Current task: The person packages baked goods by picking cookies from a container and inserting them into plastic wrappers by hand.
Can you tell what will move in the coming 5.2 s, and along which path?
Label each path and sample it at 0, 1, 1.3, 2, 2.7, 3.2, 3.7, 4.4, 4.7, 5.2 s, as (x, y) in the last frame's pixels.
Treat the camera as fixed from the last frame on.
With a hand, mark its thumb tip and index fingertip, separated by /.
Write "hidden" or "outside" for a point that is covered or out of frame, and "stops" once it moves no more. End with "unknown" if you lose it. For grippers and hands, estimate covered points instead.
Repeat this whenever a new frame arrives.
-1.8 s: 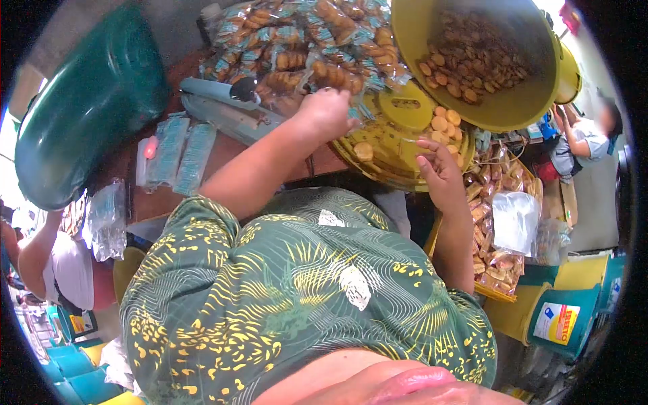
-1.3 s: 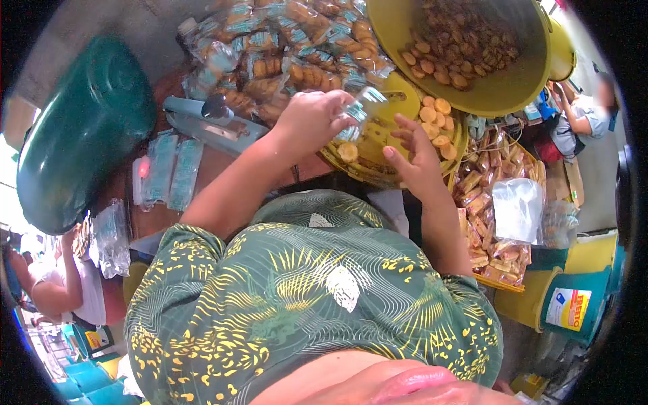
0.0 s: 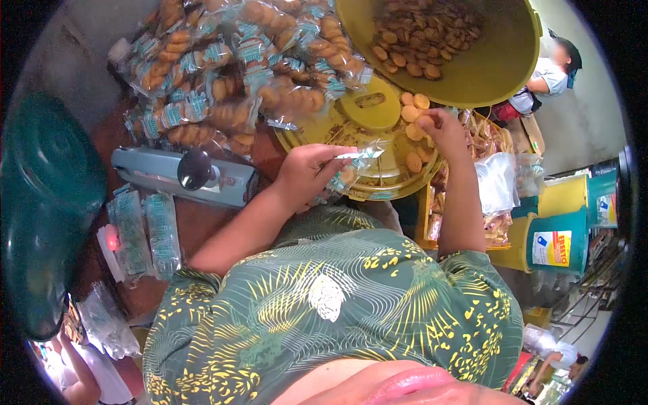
clear cookie wrapper with teal print: (350, 168) (344, 181) (338, 182) (350, 168) (348, 167) (346, 169) (352, 161) (350, 167) (346, 172) (339, 236)
round golden cookie: (415, 131) (351, 142) (335, 146) hidden hidden hidden hidden hidden hidden hidden
round golden cookie: (410, 113) (410, 113) (410, 113) (395, 110) hidden hidden hidden hidden hidden hidden
left hand: (342, 161)/(350, 151) (353, 173)/(358, 148) (353, 172)/(349, 139) (357, 190)/(361, 160) (357, 189)/(360, 154) (357, 192)/(360, 165) (356, 191)/(360, 160) (357, 195)/(360, 160) (357, 192)/(360, 159) (255, 173)/(311, 160)
right hand: (420, 123)/(425, 115) (353, 151)/(357, 140) (341, 153)/(348, 146) (398, 113)/(402, 106) (422, 120)/(427, 113) (360, 141)/(359, 133) (395, 107)/(400, 90) (366, 141)/(360, 138) (358, 148)/(364, 140) (331, 181)/(334, 106)

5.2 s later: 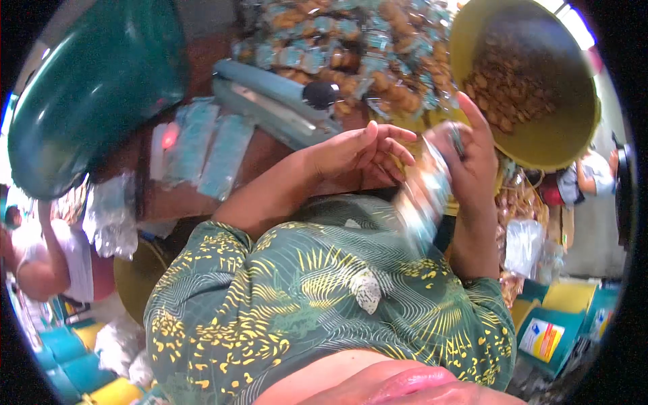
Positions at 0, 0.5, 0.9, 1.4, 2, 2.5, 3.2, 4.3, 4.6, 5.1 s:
clear cookie wrapper with teal print: (423, 197) (272, 143) (264, 138) (266, 137) hidden hidden hidden hidden hidden hidden
clear cookie wrapper with teal print: hidden hidden hidden hidden hidden (209, 119) (185, 84) (429, 164) (425, 165) (424, 167)
round golden cookie: (470, 191) (470, 191) (470, 191) (470, 191) (470, 191) (470, 191) (467, 189) (470, 164) (456, 154) hidden
round golden cookie: hidden hidden (482, 189) (482, 189) (482, 189) (481, 187) (477, 186) (480, 165) (460, 154) hidden
left hand: (372, 122)/(411, 138) (274, 142)/(277, 127) (262, 138)/(271, 123) (266, 135)/(272, 120) outside (224, 125)/(211, 117) (177, 62)/(185, 69) (431, 155)/(434, 148) (433, 158)/(438, 148) (434, 174)/(439, 150)
right hand: (437, 148)/(454, 99) (336, 67)/(324, 41) (321, 100)/(304, 85) (324, 103)/(310, 96) (387, 175)/(390, 154) (486, 196)/(488, 185) (480, 186)/(481, 180) (480, 170)/(481, 163) (459, 159)/(458, 149) (436, 150)/(440, 147)

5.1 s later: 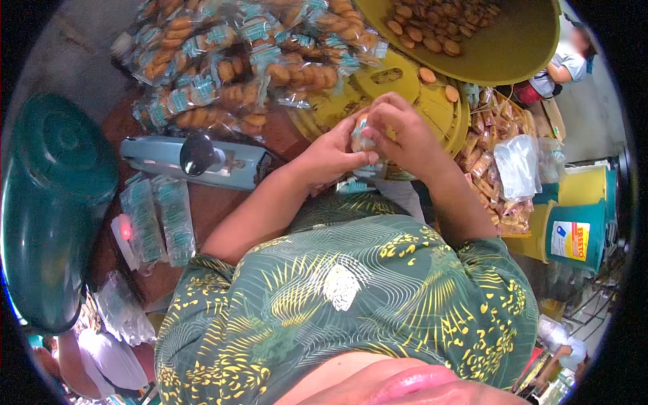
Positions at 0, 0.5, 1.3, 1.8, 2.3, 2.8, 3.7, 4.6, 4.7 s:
clear cookie wrapper with teal print: (362, 152) (371, 145) (372, 149) (366, 158) (365, 152) (360, 150) (372, 127) stops
round golden cookie: (427, 75) (427, 75) (427, 75) (427, 75) (413, 82) (373, 123) hidden hidden hidden
round golden cookie: (452, 93) (452, 93) (438, 76) (378, 138) hidden hidden hidden hidden hidden
left hand: (378, 155)/(376, 119) (376, 169)/(381, 143) (375, 172)/(382, 142) (375, 176)/(386, 146) (374, 174)/(381, 145) (376, 171)/(380, 138) (373, 165)/(380, 129) (373, 171)/(382, 128) (372, 171)/(382, 128)
right hand: (367, 129)/(372, 120) (454, 92)/(461, 93) (441, 72)/(444, 70) (378, 129)/(377, 127) (409, 79)/(413, 76) (374, 118)/(378, 111) (400, 64)/(400, 53) (410, 91)/(418, 74) (403, 82)/(412, 66)

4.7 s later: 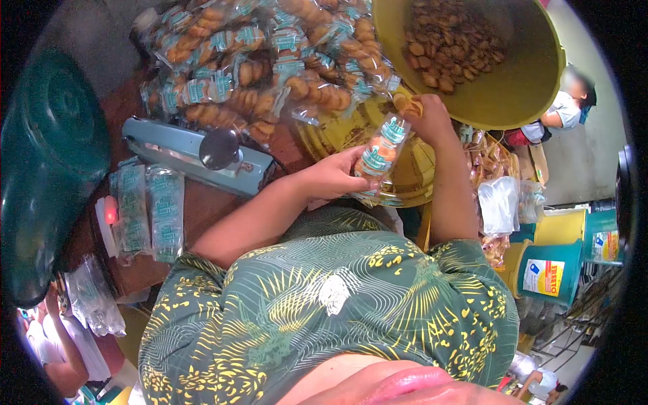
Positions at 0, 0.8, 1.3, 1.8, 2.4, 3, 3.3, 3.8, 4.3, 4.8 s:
clear cookie wrapper with teal print: (379, 155) (373, 172) (374, 172) (368, 170) (392, 251) (220, 203) (202, 198) (204, 196) (203, 197) outside
blue heat sealer arm with black knob: (187, 143) (187, 143) (187, 143) (187, 143) (187, 143) (187, 143) (170, 155) (175, 151) (180, 152) (191, 138)
left hand: (376, 189)/(386, 153) (378, 190)/(384, 160) (378, 191)/(385, 161) (378, 188)/(383, 159) (304, 155)/(358, 148) (217, 209)/(215, 183) (196, 199)/(199, 174) (194, 190)/(199, 172) (206, 184)/(204, 166) unknown
right hand: (407, 115)/(417, 102) (391, 140)/(391, 134) (400, 136)/(403, 129) (385, 147)/(392, 137) (403, 181)/(417, 105) (250, 148)/(240, 113) (241, 123)/(212, 107) (234, 146)/(214, 138) (235, 148)/(215, 142) (329, 177)/(323, 158)

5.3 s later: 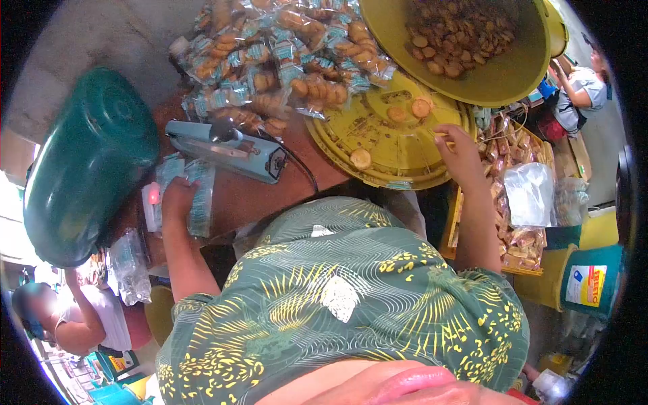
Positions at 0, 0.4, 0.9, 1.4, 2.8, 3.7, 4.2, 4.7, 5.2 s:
clear cookie wrapper with teal print: (174, 174) (159, 161) (369, 138) (360, 147) (368, 150) (363, 158) (365, 157) (363, 146) (367, 142)
round golden cookie: (420, 107) (424, 107) hidden hidden (425, 126) (378, 112) (373, 138) hidden hidden
round golden cookie: (396, 113) (396, 113) (396, 113) (395, 112) (411, 135) hidden hidden hidden hidden
left hand: (195, 185)/(184, 183) (152, 157)/(146, 154) (363, 140)/(365, 119) (362, 136)/(361, 135) (365, 140)/(370, 134) (367, 161)/(382, 137) (371, 159)/(378, 128) (369, 158)/(381, 139) (369, 164)/(382, 136)
right hand: (438, 141)/(439, 130) (420, 114)/(424, 102) (409, 134)/(396, 122) (393, 120)/(397, 105) (424, 127)/(422, 121) (377, 111)/(374, 107) (372, 127)/(378, 125) (365, 113)/(373, 107) (423, 83)/(414, 64)

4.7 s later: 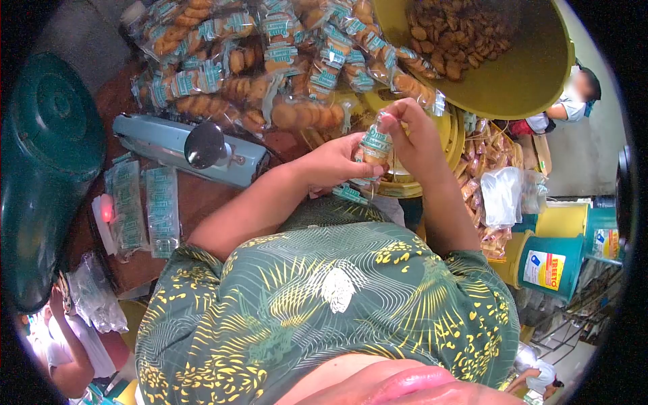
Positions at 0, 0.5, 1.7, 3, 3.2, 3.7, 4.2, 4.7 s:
right hand: (380, 122)/(387, 114) (424, 84)/(418, 61) (431, 2)/outside (415, 116)/(421, 111) (415, 121)/(421, 117) (391, 119)/(392, 110) (403, 105)/(406, 94) (406, 114)/(408, 106)

